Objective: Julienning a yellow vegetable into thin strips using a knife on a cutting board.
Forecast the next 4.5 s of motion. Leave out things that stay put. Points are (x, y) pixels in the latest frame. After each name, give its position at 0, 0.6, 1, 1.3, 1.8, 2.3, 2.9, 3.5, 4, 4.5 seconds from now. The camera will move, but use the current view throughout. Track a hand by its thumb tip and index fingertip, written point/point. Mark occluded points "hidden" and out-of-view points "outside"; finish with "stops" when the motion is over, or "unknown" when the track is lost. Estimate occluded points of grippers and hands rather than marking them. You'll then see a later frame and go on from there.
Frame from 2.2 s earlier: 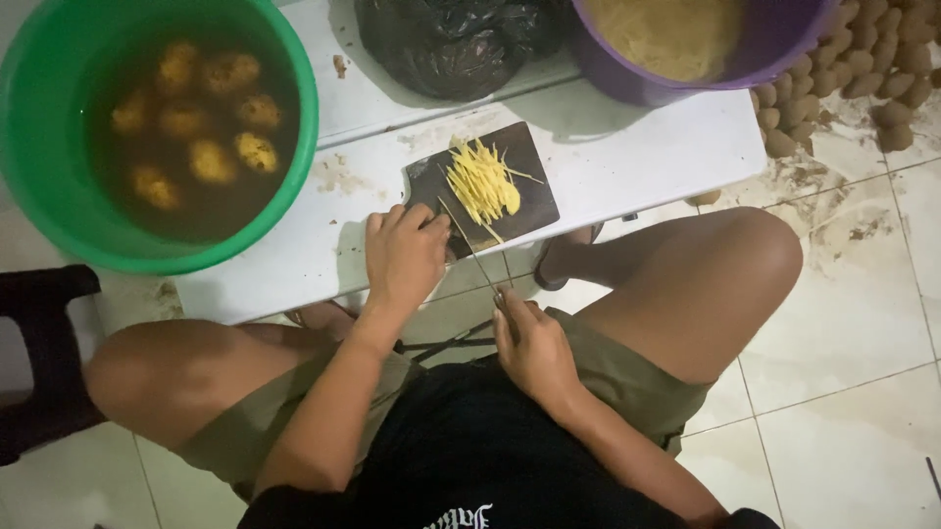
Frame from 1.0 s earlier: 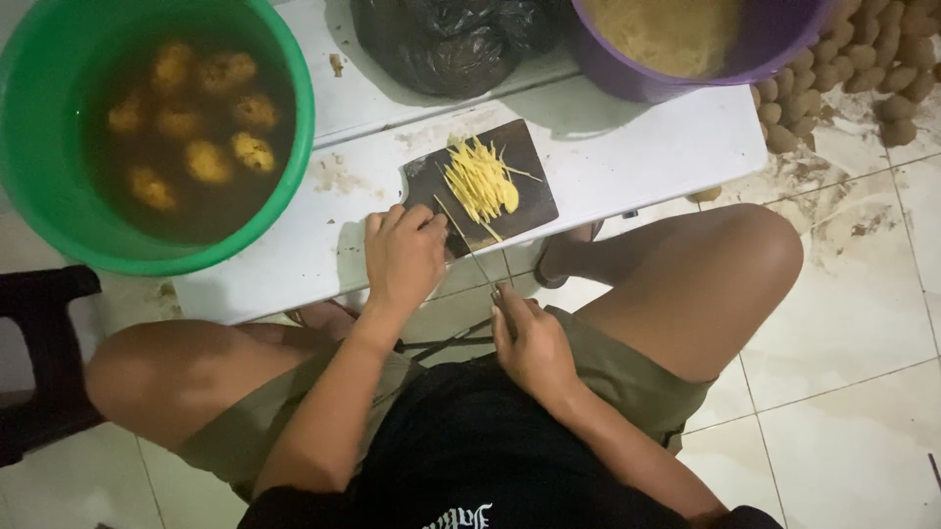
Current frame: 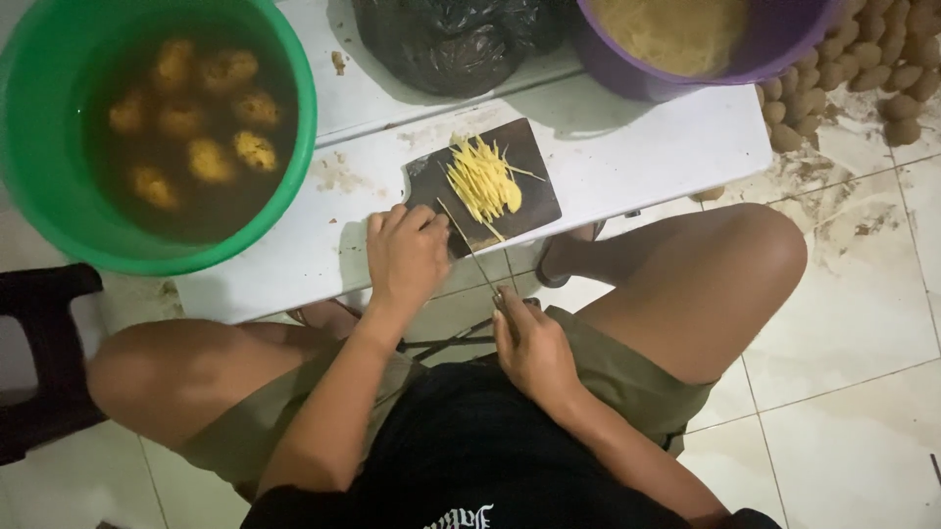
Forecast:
kitchen knife: (481, 270) (482, 272) (484, 270) (484, 271) (481, 268) (484, 271) (503, 269) (504, 266) (503, 271) (508, 259)
left hand: (447, 224)/(447, 221) (445, 218)/(445, 215) (447, 225)/(444, 222) (443, 229)/(446, 224) (442, 229)/(446, 226) (442, 218)/(440, 217) (438, 214)/(441, 208) (475, 258)/(465, 227) (453, 235)/(442, 191) (450, 204)/(451, 184)
right hand: (497, 315)/(499, 290) (498, 318)/(502, 297) (500, 314)/(501, 293) (501, 318)/(504, 298) (495, 313)/(499, 289) (500, 315)/(503, 292) (525, 325)/(526, 290) (525, 317)/(523, 291) (521, 315)/(521, 286) (529, 308)/(534, 283)

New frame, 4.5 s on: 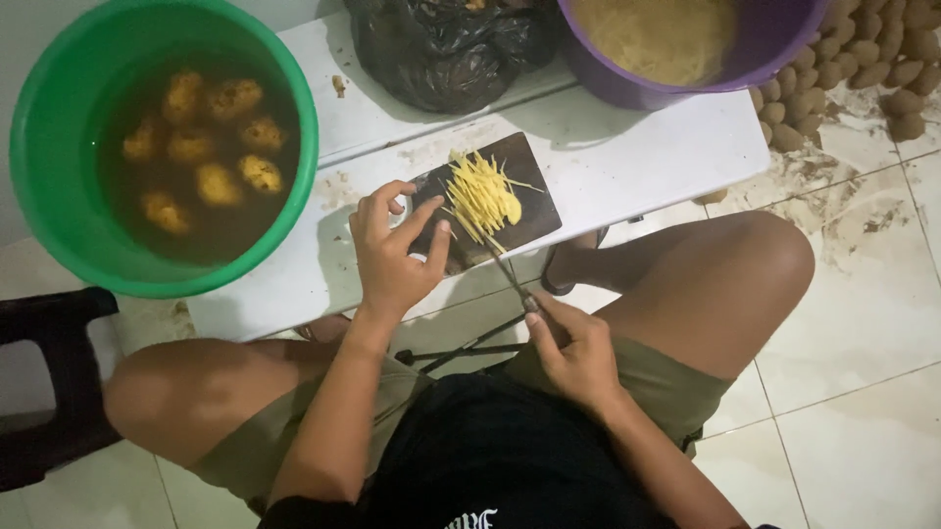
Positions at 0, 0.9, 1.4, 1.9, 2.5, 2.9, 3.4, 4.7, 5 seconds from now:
kitchen knife: (507, 272) (561, 244) (567, 253) (564, 276) (562, 274) (570, 269) (559, 266) (579, 237) (583, 198)
yellow potato slice: (510, 207) hidden hidden (518, 207) (518, 204) (499, 193) (461, 204) (446, 191) (468, 161)
left hand: (447, 221)/(447, 201) (519, 222)/(508, 200) (510, 223)/(503, 214) (511, 225)/(506, 210) (520, 225)/(509, 208) (513, 205)/(510, 204) (445, 200)/(454, 203) (430, 171)/(439, 176) (457, 140)/(463, 154)
right hand: (530, 320)/(534, 294) (572, 299)/(569, 269) (580, 296)/(574, 278) (585, 322)/(579, 304) (586, 317)/(574, 301) (598, 314)/(580, 298) (591, 315)/(570, 299) (598, 278)/(601, 249) (602, 236)/(603, 208)

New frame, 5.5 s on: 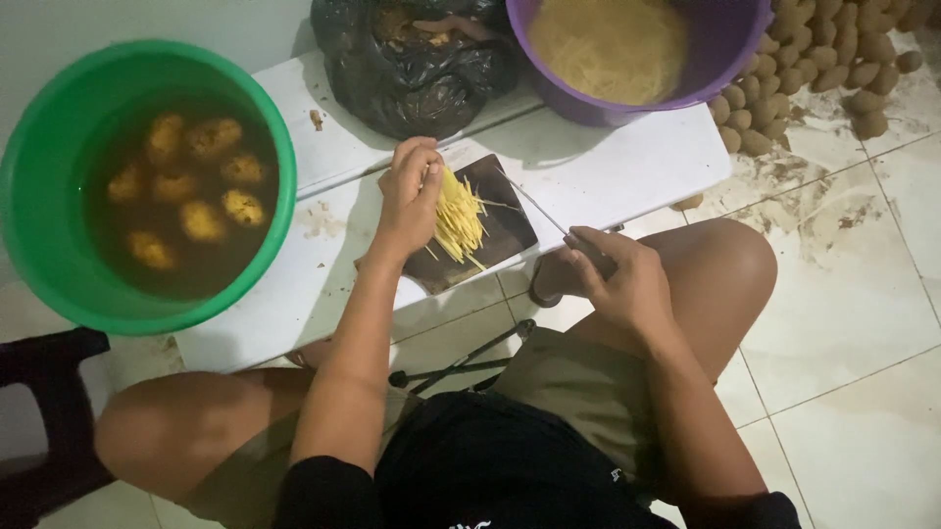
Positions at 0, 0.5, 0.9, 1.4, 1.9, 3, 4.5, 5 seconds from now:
kitchen knife: (554, 222) (557, 224) (559, 222) (556, 224) (555, 226) (458, 288) (474, 273) (471, 268)
yellow potato slice: (447, 181) (453, 173) (462, 178) (469, 184) (451, 185) (383, 245) (388, 246) (397, 240)
left hand: (435, 161)/(441, 171) (440, 150)/(449, 159) (453, 151)/(459, 165) (461, 159)/(469, 174) (440, 166)/(456, 185) (362, 235)/(379, 235) (362, 239)/(377, 240) (380, 232)/(390, 232)
right hand: (573, 255)/(574, 228) (575, 256)/(575, 230) (576, 257)/(577, 230) (576, 257)/(578, 230) (576, 256)/(578, 231) (483, 328)/(482, 308) (486, 309)/(493, 286) (491, 307)/(494, 287)

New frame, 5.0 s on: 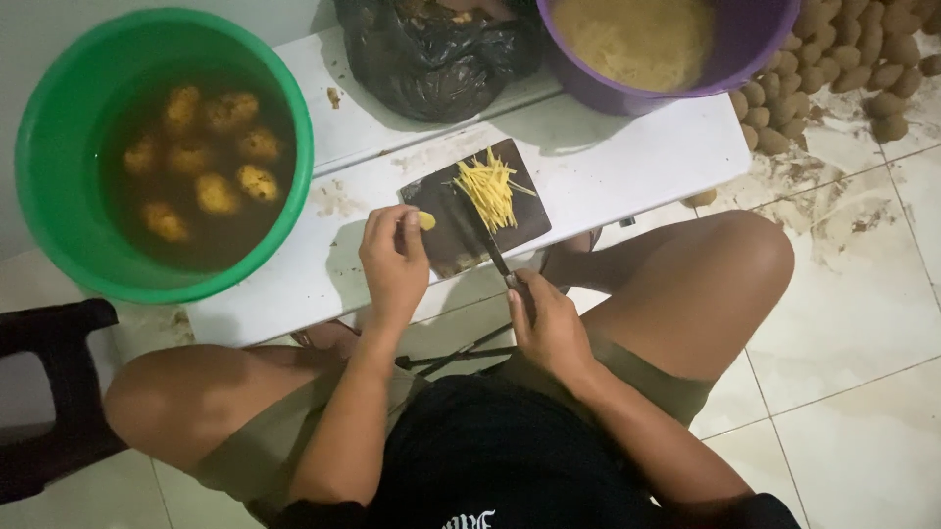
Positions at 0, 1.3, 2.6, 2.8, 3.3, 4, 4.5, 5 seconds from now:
kitchen knife: (494, 253) (496, 253) (488, 257) (484, 261) (483, 260) (484, 262) (477, 271) (471, 274)
yellow potato slice: (423, 220) (438, 228) (420, 215) (414, 222) (427, 231) (437, 230) stops
left hand: (408, 212)/(415, 212) (432, 230)/(431, 226) (426, 232)/(419, 228) (421, 234)/(412, 224) (424, 240)/(411, 225) (435, 237)/(431, 236) stops
right hand: (512, 293)/(515, 273) (523, 291)/(518, 277) (518, 293)/(512, 280) (513, 297)/(508, 284) (515, 300)/(511, 283) (512, 302)/(509, 285) (497, 310)/(497, 283) (489, 318)/(489, 293)

